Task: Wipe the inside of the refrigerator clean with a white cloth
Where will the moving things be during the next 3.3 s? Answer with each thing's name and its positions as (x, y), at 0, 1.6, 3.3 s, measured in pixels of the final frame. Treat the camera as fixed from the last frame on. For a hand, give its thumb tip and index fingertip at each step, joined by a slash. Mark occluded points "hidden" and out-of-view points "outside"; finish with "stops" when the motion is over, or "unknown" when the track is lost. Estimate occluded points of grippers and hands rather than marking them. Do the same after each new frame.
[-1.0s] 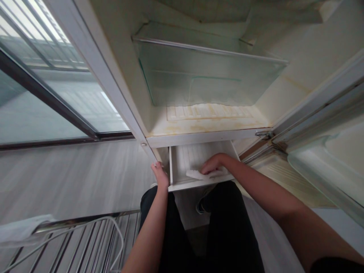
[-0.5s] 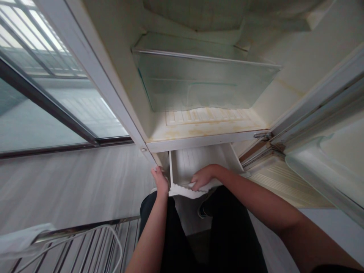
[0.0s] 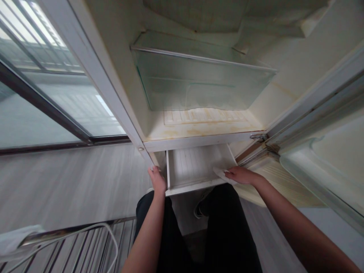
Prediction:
white cloth: (224, 176) (217, 151) hidden
right hand: (223, 174)/(228, 180) (215, 149)/(214, 145) (185, 153)/(187, 148)

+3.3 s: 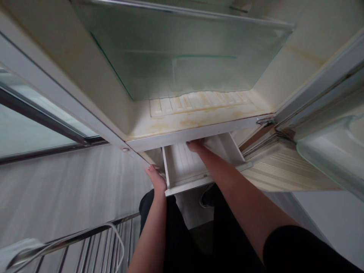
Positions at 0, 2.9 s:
right hand: (184, 147)/(186, 141) (213, 199)/(211, 198)

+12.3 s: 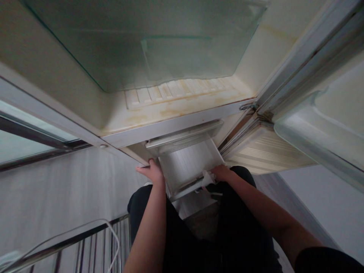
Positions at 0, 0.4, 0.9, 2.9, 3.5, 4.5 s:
white cloth: (207, 180) (183, 192) (213, 170) (184, 161) (176, 166) (189, 156)
right hand: (209, 180)/(209, 176) (187, 196)/(191, 189) (212, 171)/(219, 173) (184, 173)/(179, 164) (176, 178)/(171, 162) (177, 166)/(174, 157)

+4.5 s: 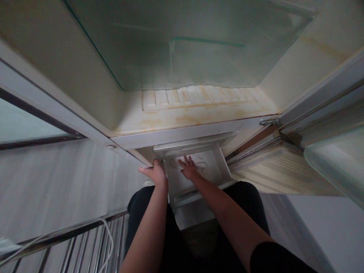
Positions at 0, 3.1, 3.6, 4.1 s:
white cloth: (195, 162) hidden (188, 175) (182, 166)
white plastic freezer drawer: (198, 174) hidden (198, 163) (193, 156)

